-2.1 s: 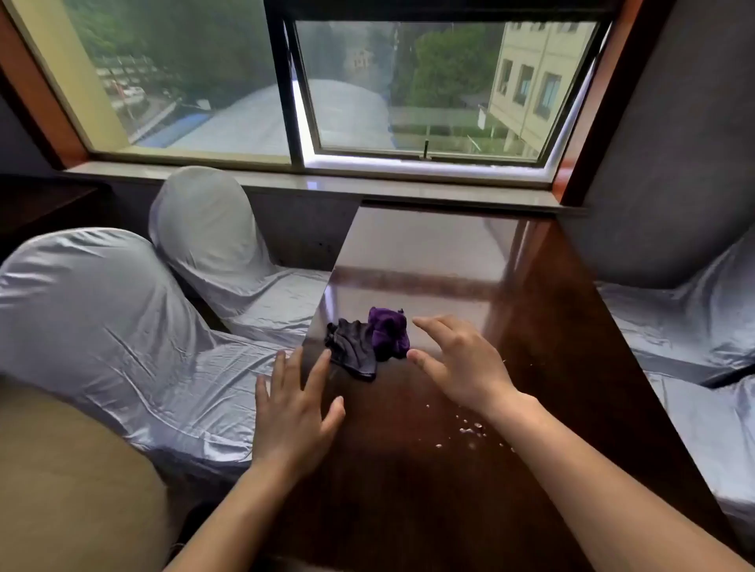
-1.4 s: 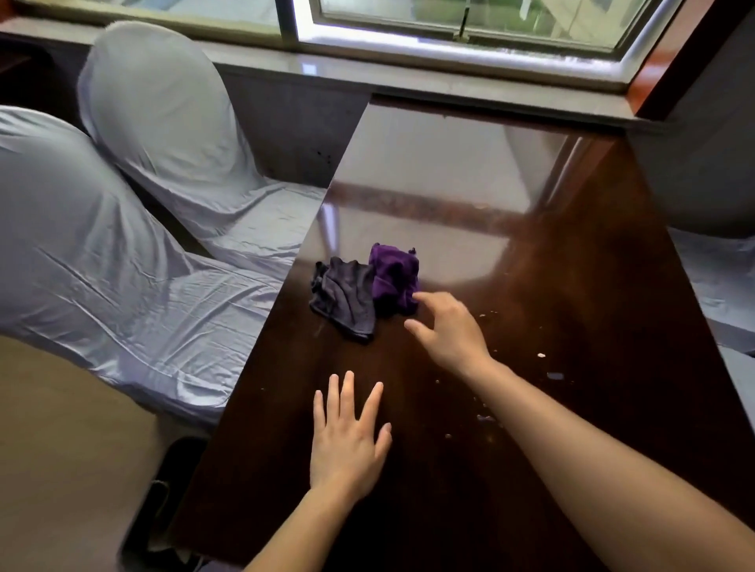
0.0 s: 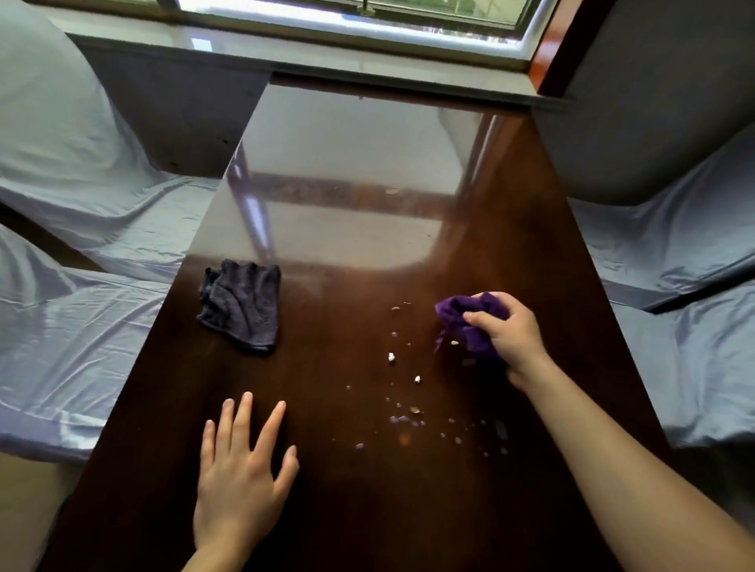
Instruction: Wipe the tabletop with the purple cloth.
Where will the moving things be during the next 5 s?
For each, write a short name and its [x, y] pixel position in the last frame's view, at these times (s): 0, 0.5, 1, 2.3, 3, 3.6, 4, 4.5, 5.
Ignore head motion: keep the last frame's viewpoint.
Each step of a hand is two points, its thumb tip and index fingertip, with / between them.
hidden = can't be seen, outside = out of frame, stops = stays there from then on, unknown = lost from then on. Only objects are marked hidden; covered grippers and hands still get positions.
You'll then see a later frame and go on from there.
purple cloth: [470, 321] [415, 392] [392, 354] [531, 425] [448, 419] [388, 410] [360, 413] [421, 462] [322, 468]
small white trash scraps: [409, 380] [378, 377] [381, 381] [297, 476] stops
left hand: [290, 455]/[278, 410] [294, 442]/[279, 411] [291, 454]/[278, 410] [280, 449]/[270, 414] [255, 458]/[256, 426] [212, 476]/[221, 441] [168, 476]/[182, 441] [194, 478]/[206, 449] [171, 506]/[175, 466]
right hand: [464, 319]/[470, 303] [419, 393]/[415, 367] [400, 382]/[383, 358] [534, 436]/[534, 404] [447, 411]/[447, 389] [397, 399]/[398, 378] [361, 434]/[360, 406] [427, 460]/[432, 435] [340, 459]/[346, 435]

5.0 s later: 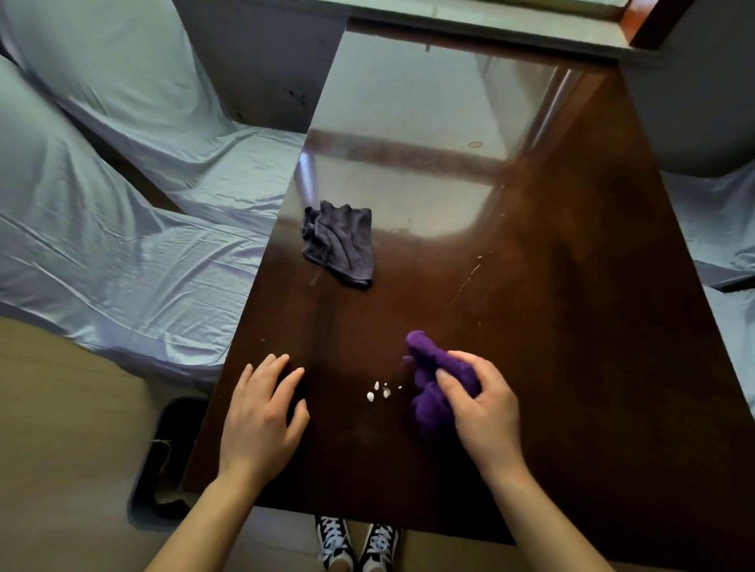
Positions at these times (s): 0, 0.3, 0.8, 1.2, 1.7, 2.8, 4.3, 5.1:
purple cloth: [434, 380] [424, 399] [422, 389] [311, 369] [278, 356] [325, 383] [259, 416] [269, 370]
small white trash scraps: [379, 392] [379, 392] [379, 392] [333, 405] [341, 401] [341, 401] [341, 401] [280, 400]
left hand: [299, 401]/[296, 372] [300, 404]/[296, 373] [275, 401]/[278, 373] [261, 392]/[267, 369] [238, 380]/[250, 354] [175, 378]/[209, 362] [191, 373]/[221, 361] [189, 379]/[212, 365]
right hand: [445, 376]/[450, 357] [419, 398]/[426, 381] [427, 385]/[436, 369] [322, 367]/[321, 347] [305, 361]/[283, 351] [327, 378]/[331, 361] [272, 402]/[279, 387] [277, 351]/[284, 337]

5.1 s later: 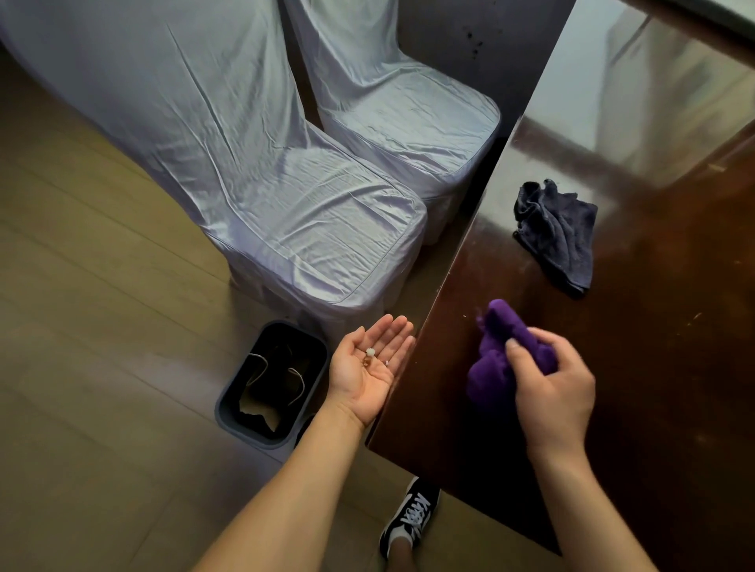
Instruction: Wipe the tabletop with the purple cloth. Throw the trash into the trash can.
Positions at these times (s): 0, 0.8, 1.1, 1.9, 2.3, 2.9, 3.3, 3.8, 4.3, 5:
purple cloth: [499, 360] [462, 369] [476, 362] [431, 307] [431, 307] [431, 307] [431, 307] [431, 307] [431, 307] [449, 314]
small white trash scraps: [369, 356] [367, 356] [358, 355] [248, 402] [276, 387] hidden hidden hidden hidden hidden
left hand: [373, 328]/[400, 322] [369, 328]/[394, 321] [356, 328]/[382, 319] [231, 370]/[254, 360] [246, 352]/[257, 349] [254, 378]/[250, 337] [217, 332]/[238, 324] [248, 358]/[250, 324] [247, 354]/[248, 327] [250, 373]/[263, 334]
right hand: [509, 341]/[518, 328] [466, 354]/[468, 338] [485, 349]/[490, 331] [410, 352]/[423, 319] [403, 345]/[408, 318] [411, 346]/[412, 318] [403, 354]/[404, 331] [394, 353]/[393, 334] [389, 356]/[388, 337] [450, 344]/[455, 329]

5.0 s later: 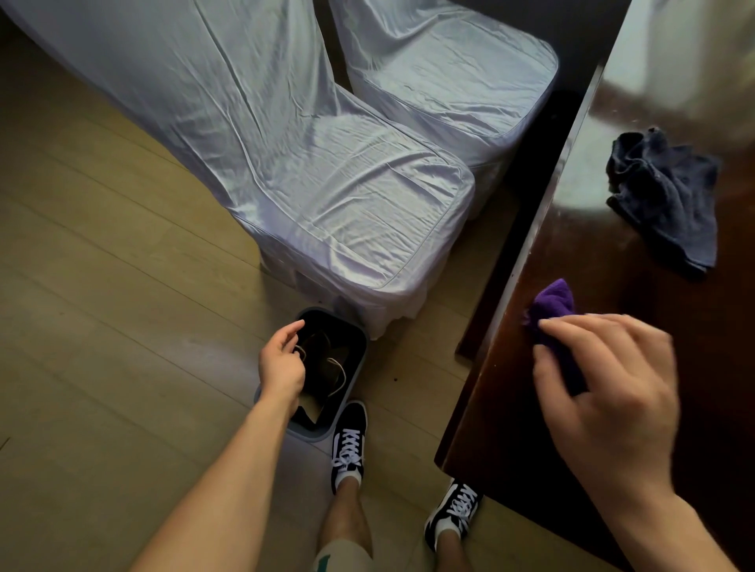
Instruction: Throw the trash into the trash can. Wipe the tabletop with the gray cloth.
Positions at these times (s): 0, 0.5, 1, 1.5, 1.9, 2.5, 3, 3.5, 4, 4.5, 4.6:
purple cloth: [553, 309] [527, 316] [525, 316] [524, 317] [630, 345] outside [745, 233] stops
gray cloth: [665, 198] [665, 198] [665, 198] [665, 198] [665, 198] [665, 198] [642, 183] [743, 415] outside outside outside
left hand: [291, 369]/[303, 326] [297, 349]/[294, 327] [296, 366]/[292, 333] [282, 329]/[304, 317] [448, 280]/[460, 260] [641, 278]/[626, 236] [619, 261]/[602, 244] [641, 283]/[609, 252] outside outside/[741, 305] outside/[744, 304]
right hand: [549, 346]/[552, 326] [521, 365]/[534, 329] [525, 358]/[532, 332] [532, 358]/[533, 333] [677, 354]/[687, 320] outside [632, 217]/[644, 176] outside outside outside outside

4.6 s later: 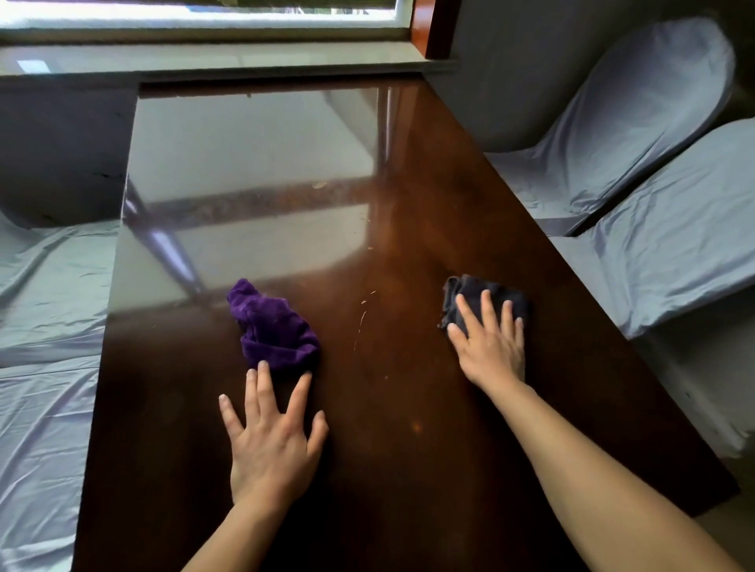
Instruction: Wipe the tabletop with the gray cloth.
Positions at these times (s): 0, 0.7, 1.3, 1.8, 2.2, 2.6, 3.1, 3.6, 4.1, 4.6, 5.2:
gray cloth: [484, 307] [488, 288] [459, 300] [441, 364] [419, 246] [378, 295] [402, 286] [379, 390] [386, 317] [416, 284] [344, 268]
right hand: [450, 329]/[461, 300] [459, 310]/[466, 283] [449, 322]/[449, 292] [430, 408]/[419, 371] [393, 263]/[399, 240] [380, 319]/[362, 303] [384, 306]/[378, 279] [395, 439]/[365, 406] [401, 287]/[402, 270] [395, 299]/[392, 274] [315, 283]/[312, 259]

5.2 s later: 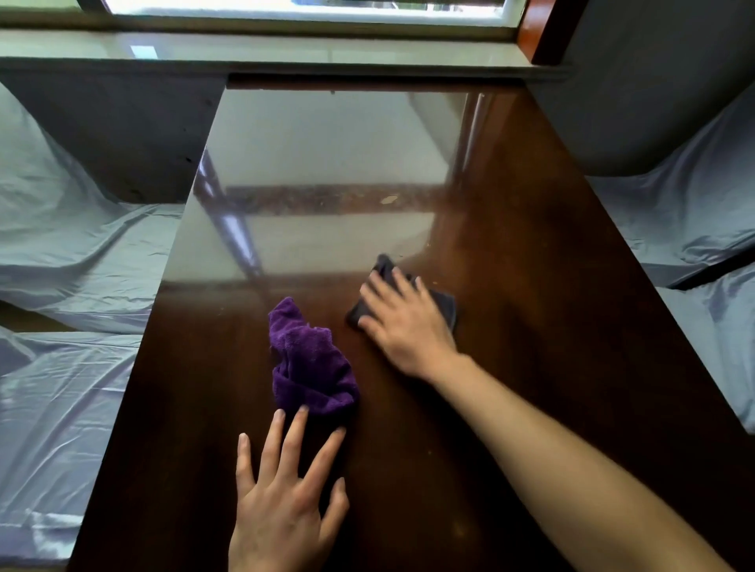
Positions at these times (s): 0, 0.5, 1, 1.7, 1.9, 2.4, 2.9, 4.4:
gray cloth: [401, 301] [438, 279] [557, 370] [630, 494] [622, 522] [392, 491] [247, 529] [216, 363]
left hand: [337, 491]/[338, 433] [338, 488]/[337, 433] [340, 486]/[336, 435] [341, 486]/[336, 431] [326, 502]/[330, 444] outside/[210, 525] outside/[163, 517] outside/[159, 519]
right hand: [365, 316]/[367, 285] [398, 293]/[404, 264] [519, 382]/[519, 347] [578, 503]/[583, 458] [540, 517]/[556, 472] [342, 514]/[353, 457] [192, 570]/[195, 511] [178, 388]/[199, 344]

